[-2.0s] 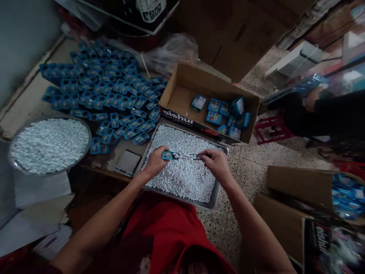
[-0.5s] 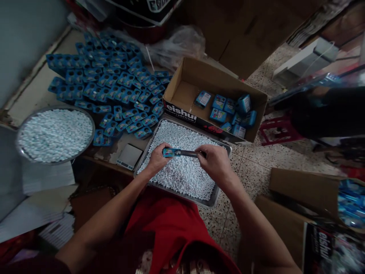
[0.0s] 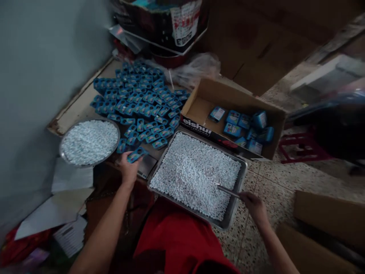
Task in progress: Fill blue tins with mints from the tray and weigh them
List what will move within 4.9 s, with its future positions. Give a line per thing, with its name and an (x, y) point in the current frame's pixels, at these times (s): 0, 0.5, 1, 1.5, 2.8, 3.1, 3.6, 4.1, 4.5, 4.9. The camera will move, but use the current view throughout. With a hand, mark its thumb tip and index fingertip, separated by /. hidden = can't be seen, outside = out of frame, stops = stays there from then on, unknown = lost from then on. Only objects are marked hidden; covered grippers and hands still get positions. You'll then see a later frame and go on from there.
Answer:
narrow metal scoop: (229, 191) (202, 177) (204, 173) (222, 172) hidden (199, 166) (202, 163) (216, 165) (199, 162) (201, 161)
blue mint tin: (137, 155) hidden hidden hidden (146, 144) stops
blue mint tin: (217, 114) (217, 114) (219, 114) (196, 122) (182, 159) (176, 159) (185, 161) (171, 156) (177, 156) (182, 159)
left hand: (143, 157)/(135, 153) (165, 136)/(164, 130) (216, 120)/(222, 113) (203, 125)/(198, 125) (185, 165)/(182, 158) (174, 161)/(178, 156) (185, 164)/(188, 159) (173, 160)/(173, 153) (175, 159)/(178, 154) (181, 162)/(184, 157)
right hand: (241, 195)/(239, 195) (203, 175)/(201, 176) (212, 178)/(209, 179) (236, 180)/(232, 180) unknown

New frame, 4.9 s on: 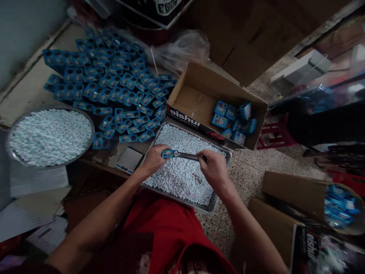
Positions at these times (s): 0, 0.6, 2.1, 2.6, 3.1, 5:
narrow metal scoop: (189, 156) (193, 160) (216, 175) (206, 180) hidden (222, 167)
blue mint tin: (169, 154) (158, 152) (124, 161) (112, 141) stops
blue mint tin: (220, 121) (220, 121) (220, 121) (220, 121) (222, 120) (172, 154)
left hand: (168, 156)/(171, 151) (160, 158)/(159, 150) (134, 163)/(125, 157) (124, 148)/(108, 143) (220, 128)/(227, 120) (167, 148)/(165, 146)
right hand: (199, 157)/(193, 157) (194, 160)/(191, 161) (225, 181)/(224, 180) (210, 182)/(208, 184) unknown

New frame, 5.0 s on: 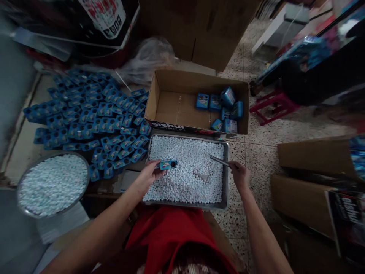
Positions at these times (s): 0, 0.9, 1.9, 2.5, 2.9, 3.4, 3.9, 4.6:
narrow metal scoop: (221, 161) (187, 165) (190, 166) (180, 164) (184, 166) (184, 163) (176, 172) (205, 159)
blue mint tin: (167, 164) (168, 166) (165, 166) (163, 167) (166, 168) (156, 173) (158, 175) (160, 176)
left hand: (160, 161)/(158, 159) (168, 171)/(165, 163) (166, 169)/(163, 161) (162, 170)/(160, 164) (168, 172)/(165, 164) (158, 178)/(153, 171) (159, 178)/(156, 171) (160, 180)/(156, 172)
right hand: (230, 164)/(228, 165) (199, 164)/(197, 164) (203, 164)/(202, 165) (192, 161)/(189, 162) (199, 164)/(194, 164) (185, 164)/(183, 166) (189, 168)/(187, 168) (212, 158)/(211, 158)

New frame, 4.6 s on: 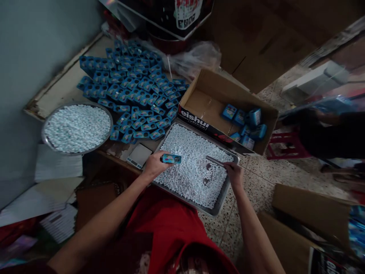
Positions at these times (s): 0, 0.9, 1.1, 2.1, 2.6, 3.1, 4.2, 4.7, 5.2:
narrow metal scoop: (217, 161) (191, 157) (196, 158) (221, 181) (195, 161) (199, 165) (199, 155) (212, 156) (194, 151)
blue mint tin: (171, 159) (172, 157) (174, 158) (110, 149) hidden hidden (114, 146) stops
blue mint tin: (229, 113) (229, 113) (229, 113) (229, 113) (229, 113) (229, 109) (186, 156) (170, 146) (171, 149)
left hand: (170, 162)/(169, 154) (172, 159)/(171, 153) (173, 161)/(172, 154) (119, 147)/(110, 148) (168, 133)/(172, 124) (241, 115)/(238, 108) (186, 157)/(189, 152) (175, 148)/(173, 141) (170, 150)/(172, 144)
right hand: (224, 162)/(222, 163) (202, 158)/(197, 158) (209, 160)/(204, 158) (231, 186)/(230, 186) (194, 160)/(193, 161) (204, 172)/(201, 173) (209, 161)/(203, 160) (214, 156)/(212, 158) (205, 154)/(203, 154)

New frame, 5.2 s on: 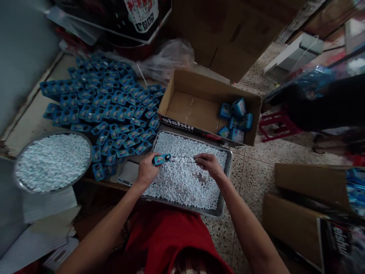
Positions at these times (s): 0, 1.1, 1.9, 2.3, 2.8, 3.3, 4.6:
narrow metal scoop: (184, 159) (189, 166) (180, 161) (207, 169) (183, 169) (178, 167) (193, 172)
blue mint tin: (162, 159) (151, 164) (164, 162) (155, 167) (150, 170) (161, 168) (154, 168)
left hand: (159, 163)/(160, 156) (152, 170)/(149, 162) (159, 169)/(163, 161) (155, 173)/(153, 166) (152, 177)/(150, 169) (158, 175)/(161, 167) (157, 176)/(153, 167)
right hand: (195, 159)/(194, 159) (188, 163)/(186, 166) (189, 160)/(183, 160) (212, 171)/(211, 171) (192, 168)/(190, 168) (189, 165)/(182, 165) (199, 173)/(198, 173)

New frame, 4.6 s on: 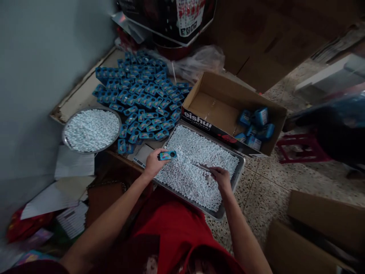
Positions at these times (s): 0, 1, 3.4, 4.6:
narrow metal scoop: (203, 167) (193, 162) (220, 196) (192, 154)
blue mint tin: (167, 155) (117, 163) hidden (130, 135)
blue mint tin: (261, 116) (261, 116) (182, 128) (181, 153)
left hand: (170, 160)/(168, 152) (121, 166)/(116, 162) (185, 126)/(181, 119) (179, 155)/(182, 150)
right hand: (209, 167)/(207, 169) (197, 170)/(198, 170) (233, 202)/(227, 201) (198, 159)/(194, 160)

